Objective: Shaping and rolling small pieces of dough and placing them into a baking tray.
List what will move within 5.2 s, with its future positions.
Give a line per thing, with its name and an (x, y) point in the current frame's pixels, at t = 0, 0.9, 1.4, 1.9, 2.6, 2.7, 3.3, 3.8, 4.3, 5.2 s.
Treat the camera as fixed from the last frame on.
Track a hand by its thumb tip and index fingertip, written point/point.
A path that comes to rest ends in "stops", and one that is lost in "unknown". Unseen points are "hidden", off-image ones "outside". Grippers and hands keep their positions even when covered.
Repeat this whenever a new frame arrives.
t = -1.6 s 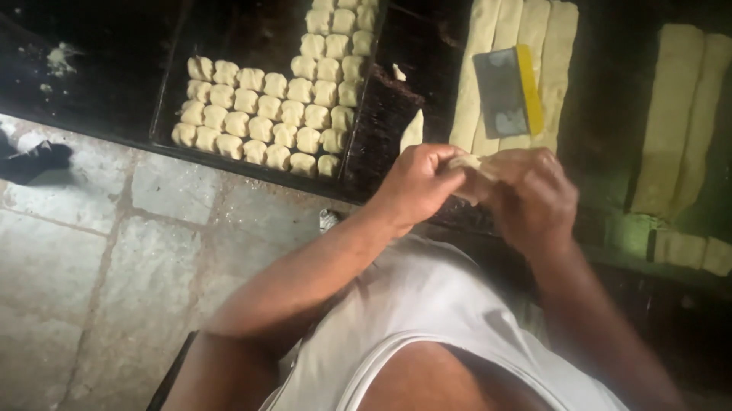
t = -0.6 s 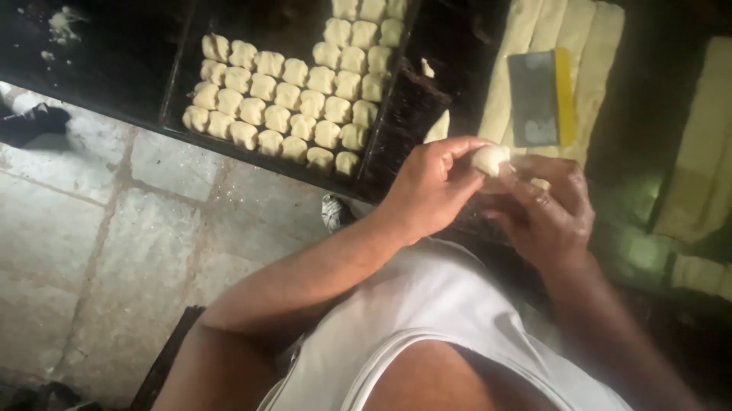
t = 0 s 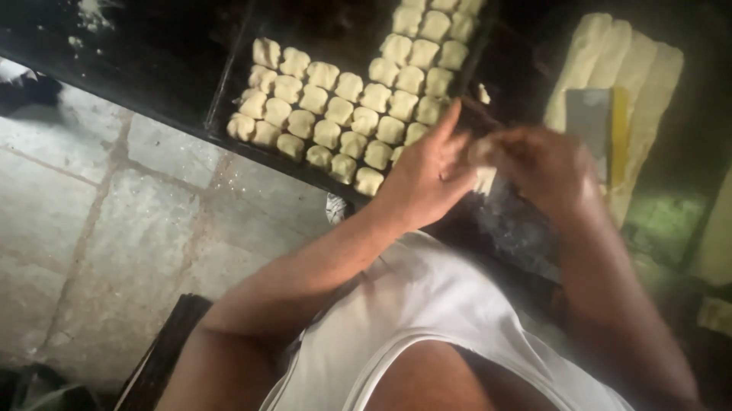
small dough piece: (484, 152) outside hidden hidden hidden hidden hidden hidden hidden hidden
small dough piece: (716, 315) (716, 315) (716, 315) (696, 312) (569, 218) (563, 219) (462, 185) (500, 190) (512, 190) (474, 209)
left hand: (470, 169)/(455, 105) (364, 101)/(365, 68) (425, 125)/(432, 108) (536, 218)/(550, 202) (537, 216)/(540, 199) (527, 220)/(527, 201) (455, 202)/(433, 196) (480, 203)/(482, 159) (499, 194)/(499, 176) (320, 119)/(319, 93)
right hand: (488, 153)/(489, 136) outside (603, 198)/(609, 188) (671, 324)/(688, 315) (536, 237)/(553, 227) (542, 214)/(552, 204) (575, 209)/(577, 209) (505, 184)/(511, 171) (508, 211)/(516, 209) (488, 216)/(496, 200)

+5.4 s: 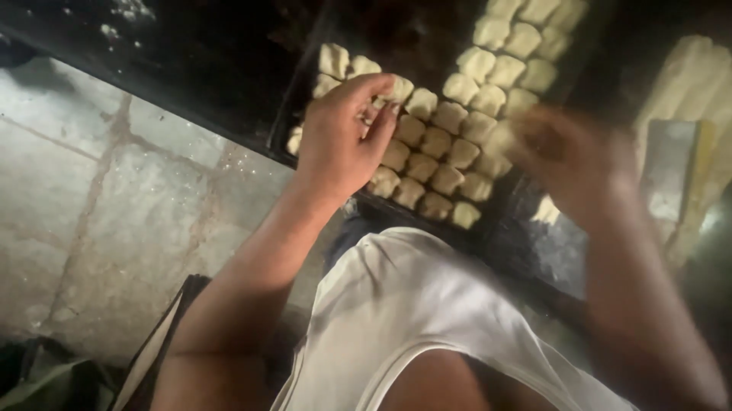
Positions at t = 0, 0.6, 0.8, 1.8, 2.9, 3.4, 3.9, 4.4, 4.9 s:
small dough piece: (501, 137) (464, 97) (449, 80) hidden (418, 62) stops
small dough piece: hidden hidden hidden hidden (709, 334) (520, 133) (495, 129) (595, 186) (619, 212)
tiny dough scrap: (547, 100) (547, 100) (547, 100) (547, 100) (547, 100) (547, 100) (543, 119) hidden hidden
left hand: (392, 107)/(389, 76) (426, 78)/(437, 67) (433, 80)/(442, 79) outside (571, 181)/(578, 173) (497, 140)/(499, 126) (485, 134)/(485, 103) (577, 202)/(571, 190) (594, 190)/(594, 177)
right hand: (509, 147)/(521, 126) (555, 107)/(566, 76) (606, 196)/(614, 179) (607, 296)/(612, 279) (703, 351)/(708, 353) (537, 129)/(544, 113) (544, 122)/(561, 110) (585, 189)/(592, 176) (596, 206)/(607, 204)

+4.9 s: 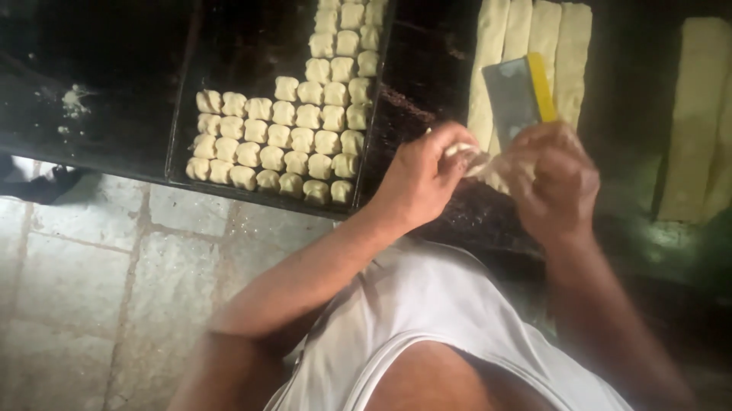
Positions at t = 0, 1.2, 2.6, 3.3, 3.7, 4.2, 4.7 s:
small dough piece: (485, 163) (453, 165) (426, 160) (423, 126) (409, 91) (357, 94) (311, 97)
left hand: (471, 151)/(469, 141) (462, 178)/(470, 161) (428, 170)/(427, 153) (300, 131)/(295, 106) (253, 120)/(242, 100) (282, 98)/(288, 92) (314, 90)/(318, 93)
right hand: (496, 166)/(498, 160) (483, 192)/(470, 188) (447, 173)/(447, 169) (444, 119)/(444, 99) (434, 80)/(436, 72) (332, 97)/(320, 65) (524, 122)/(523, 111)

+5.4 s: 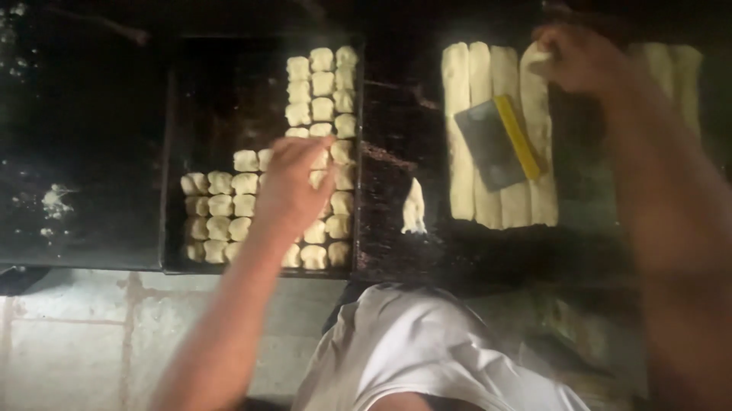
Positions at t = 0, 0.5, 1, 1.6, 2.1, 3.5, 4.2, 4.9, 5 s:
metal dough scraper with yellow handle: (499, 143) (499, 143) (499, 143) (499, 143) (499, 143) (582, 185) (607, 224) outside (730, 218)
long dough strip: (540, 135) (555, 305) (577, 241) (597, 247) (608, 241) (568, 238) (568, 238) hidden hidden
left hand: (338, 168)/(332, 141) (502, 231)/(523, 223) (551, 267)/(547, 237) (548, 261)/(553, 236) (531, 254)/(532, 230) (483, 253)/(484, 236) (492, 236)/(497, 223) (473, 249)/(477, 234) (468, 252)/(471, 238)
right hand: (535, 71)/(545, 47) (618, 335)/(630, 307) (682, 272)/(701, 243) (616, 270)/(636, 238) (565, 269)/(578, 235) (573, 186)/(595, 169) (612, 228)/(629, 227) outside outside

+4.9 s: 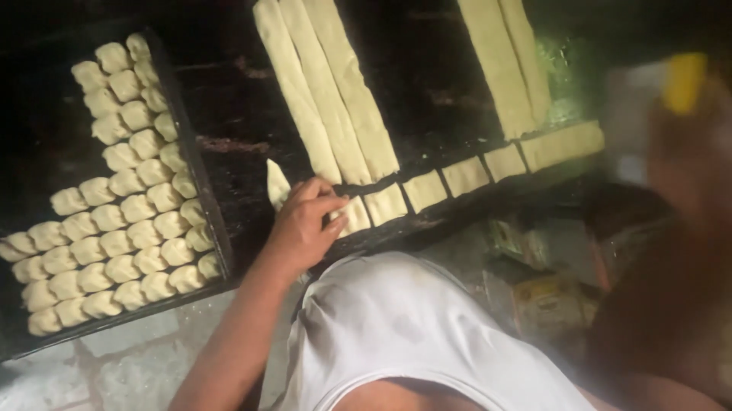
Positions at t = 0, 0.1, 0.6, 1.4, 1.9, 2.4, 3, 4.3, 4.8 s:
metal dough scraper with yellow handle: (654, 114) (595, 106) (267, 117) (273, 132) stops
small dough piece: hidden hidden (309, 248) (313, 232) (249, 254) (214, 253) (231, 209) (100, 213) (13, 238)
small dough piece: (353, 215) (353, 215) (353, 215) (353, 215) (353, 215) (353, 215) (353, 215) (353, 215) (401, 220)
left hand: (345, 220)/(347, 202) (342, 224)/(342, 208) (309, 250)/(296, 229) (316, 225)/(314, 218) (285, 242)/(284, 213) (270, 230)/(276, 208) (92, 252)/(32, 224) (115, 209)/(124, 196) (202, 234)/(184, 212)
right hand: (645, 136)/(666, 125) (642, 123)/(663, 112) (331, 143)/(323, 113) (340, 197)/(333, 192) (281, 252)/(283, 231) (265, 230)/(254, 233) (272, 193)/(268, 166) (346, 163)/(339, 153) (413, 217)/(418, 215)

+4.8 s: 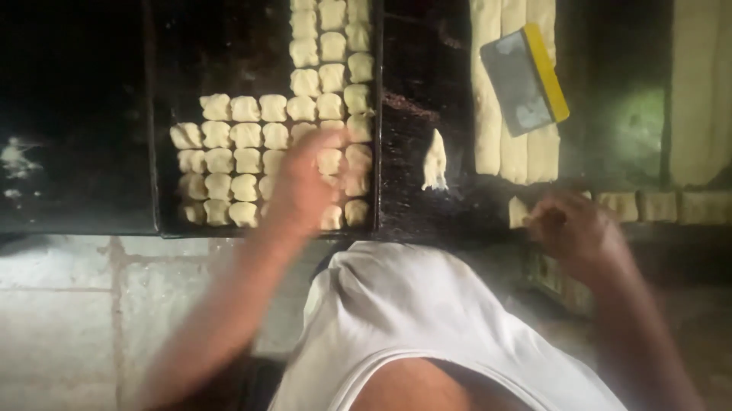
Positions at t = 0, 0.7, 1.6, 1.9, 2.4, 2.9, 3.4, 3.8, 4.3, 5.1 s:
small dough piece: (523, 212) (418, 119) (463, 183) (457, 164) (364, 177) (251, 188) (163, 121) (208, 103) (147, 101) (147, 101)
small dough piece: hidden hidden hidden hidden hidden hidden hidden hidden (546, 211) (403, 108)
left hand: (352, 160)/(347, 133) (407, 118)/(406, 98) (442, 170)/(453, 155) (449, 178)/(443, 171) (389, 178)/(397, 149) (295, 186)/(281, 146) (193, 178)/(164, 151) (235, 132)/(232, 123) (413, 206)/(416, 184) (396, 113)/(401, 103)
right hand: (534, 213)/(536, 214) (411, 174)/(409, 168) (455, 204)/(463, 187) (461, 161)/(457, 143) (404, 193)/(405, 180) (305, 150)/(303, 136) (201, 86)/(202, 72) (474, 86)/(467, 78) (563, 220)/(569, 206) (420, 194)/(415, 181)

